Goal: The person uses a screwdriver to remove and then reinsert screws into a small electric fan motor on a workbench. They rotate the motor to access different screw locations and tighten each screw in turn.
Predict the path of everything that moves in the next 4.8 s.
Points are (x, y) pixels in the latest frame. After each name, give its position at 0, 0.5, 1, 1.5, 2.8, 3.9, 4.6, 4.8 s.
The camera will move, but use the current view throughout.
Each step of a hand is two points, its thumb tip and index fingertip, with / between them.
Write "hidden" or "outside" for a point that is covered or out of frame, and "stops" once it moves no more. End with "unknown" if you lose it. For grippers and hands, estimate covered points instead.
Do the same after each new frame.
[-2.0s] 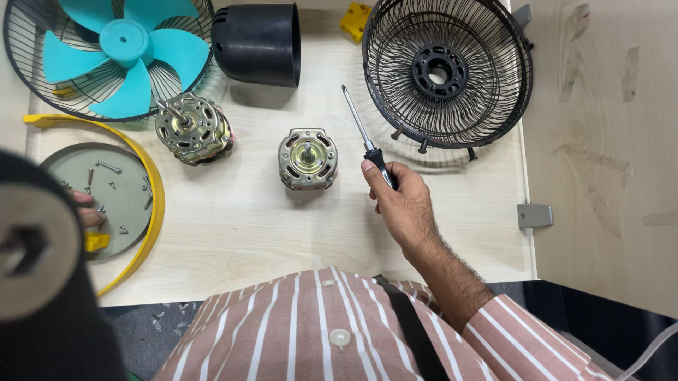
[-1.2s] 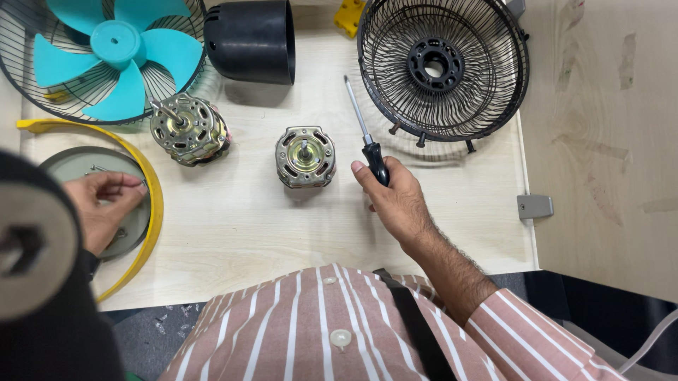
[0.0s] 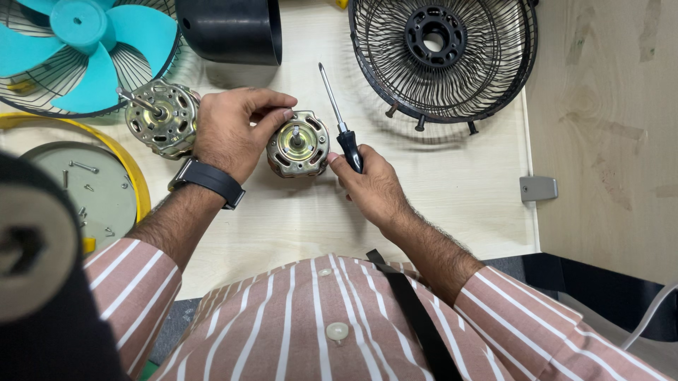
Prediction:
black-handled screwdriver: (344, 131) (346, 131) (346, 128) (348, 127) (341, 85) (322, 66) (303, 59) (303, 58)
small metal screw: (291, 112) (302, 121) (310, 113) (293, 120) stops
left hand: (288, 115)/(290, 102) (298, 127)/(300, 115) (303, 117)/(304, 110) (294, 126)/(291, 115) (298, 129)/(289, 126) stops
right hand: (334, 154)/(343, 173) (330, 153)/(342, 170) (331, 151)/(341, 163) (333, 151)/(342, 161) (358, 113)/(368, 78) (313, 67)/outside (284, 79)/outside (280, 79)/outside

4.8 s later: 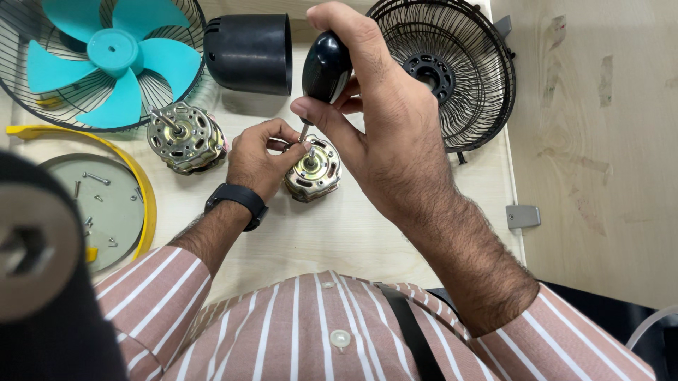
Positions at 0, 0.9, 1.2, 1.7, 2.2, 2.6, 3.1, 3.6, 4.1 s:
black-handled screwdriver: (320, 87) (321, 88) (323, 90) (318, 90) (321, 90) (324, 90) (326, 90) (336, 88) (339, 89)
right hand: (296, 104)/(324, 22) (295, 104)/(328, 16) (296, 105)/(330, 24) (290, 106)/(321, 21) (295, 105)/(328, 26) (296, 104)/(324, 17) (300, 108)/(326, 19) (312, 99)/(352, 26) (319, 102)/(356, 30)

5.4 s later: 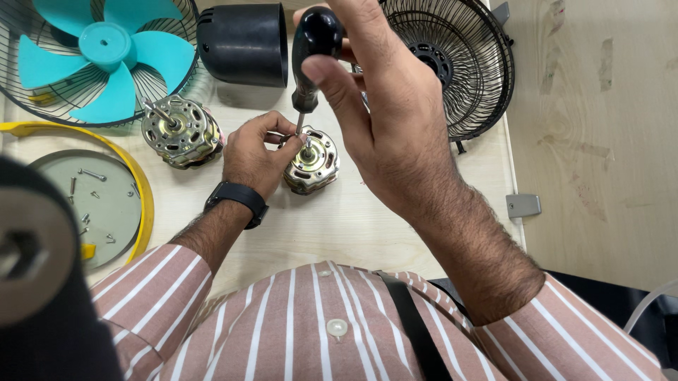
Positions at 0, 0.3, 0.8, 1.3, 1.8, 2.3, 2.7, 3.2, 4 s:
black-handled screwdriver: (306, 85) (298, 80) (292, 78) (297, 90) (305, 75) (301, 62) (291, 73) (266, 67) (299, 43)
right hand: (318, 74)/outside (310, 62)/(298, 11) (294, 60)/(281, 6) (292, 72)/(294, 16) (293, 83)/(294, 34) (291, 78)/(289, 20) (285, 94)/(275, 37) (266, 87)/(250, 21) (292, 64)/outside

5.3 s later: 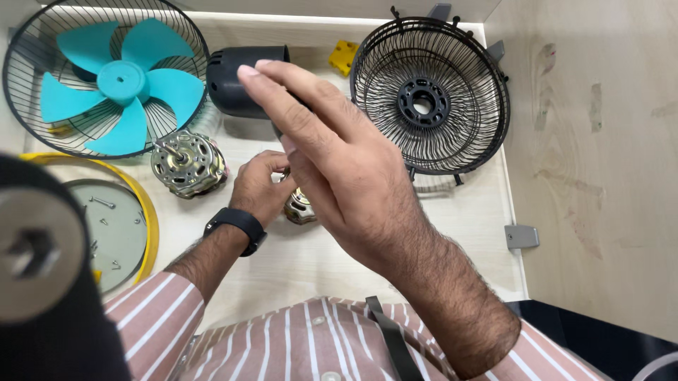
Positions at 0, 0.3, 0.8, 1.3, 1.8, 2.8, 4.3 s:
black-handled screwdriver: (279, 128) (277, 125) (280, 133) (283, 142) (297, 134) (286, 136) (281, 118)
left hand: (308, 172)/(302, 160) (309, 169)/(295, 153) (308, 174)/(303, 168) (307, 177)/(301, 166) (309, 177)/(308, 172) (309, 178)/(307, 165) (307, 177)/(307, 165)
right hand: (283, 139)/(252, 81) (268, 144)/(250, 88) (285, 147)/(259, 90) (283, 155)/(264, 95) (280, 137)/(270, 77) (288, 137)/(272, 89) (285, 130)/(260, 67)

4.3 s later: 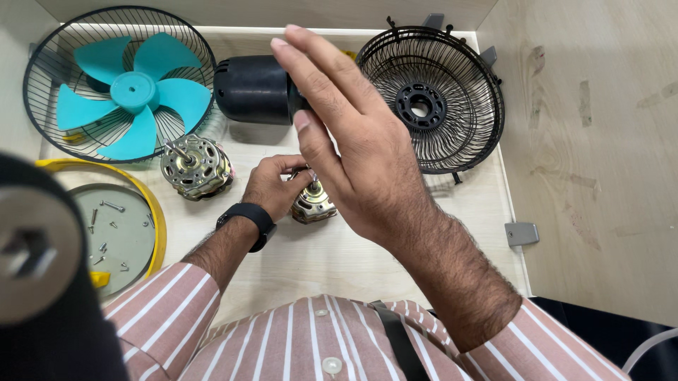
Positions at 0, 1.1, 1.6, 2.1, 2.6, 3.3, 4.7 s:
black-handled screwdriver: (298, 106) (296, 137) (304, 112) (311, 128) (300, 127) (301, 118) (317, 106)
right hand: (300, 119)/(281, 57) (281, 151)/(266, 96) (298, 120)/(270, 76) (319, 112)/(288, 49) (308, 130)/(285, 76) (300, 130)/(278, 76) (294, 140)/(275, 99)

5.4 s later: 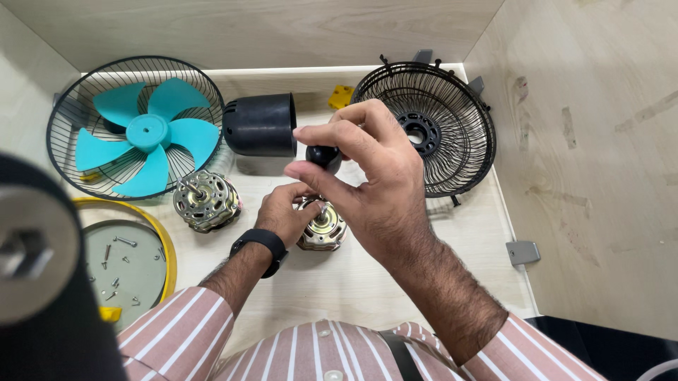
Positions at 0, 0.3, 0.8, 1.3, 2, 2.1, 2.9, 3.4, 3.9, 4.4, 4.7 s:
black-handled screwdriver: (322, 160) (289, 162) (299, 159) (316, 167) (339, 193) (342, 198) (352, 204) (351, 235) (355, 241) (352, 241) (349, 243)
small metal fan motor: (320, 223) (320, 228) (319, 230) (321, 231) (319, 231) (318, 230) (282, 187) stops
left hand: (323, 207)/(317, 198) (325, 210)/(317, 202) (322, 211)/(321, 206) (323, 213)/(318, 205) (320, 217)/(316, 204) (318, 217)/(313, 207) (295, 200)/(268, 161) (289, 211)/(284, 167) (299, 204)/(276, 171) (300, 197)/(274, 154) (300, 201)/(285, 158)
right hand: (291, 170)/(302, 133) (295, 180)/(274, 134) (294, 174)/(283, 129) (276, 175)/(307, 136) (345, 211)/(350, 195) (362, 216)/(363, 203) (371, 223)/(369, 198) (364, 254)/(370, 234) (364, 258)/(372, 246) (362, 261)/(369, 247) (359, 254)/(363, 253)

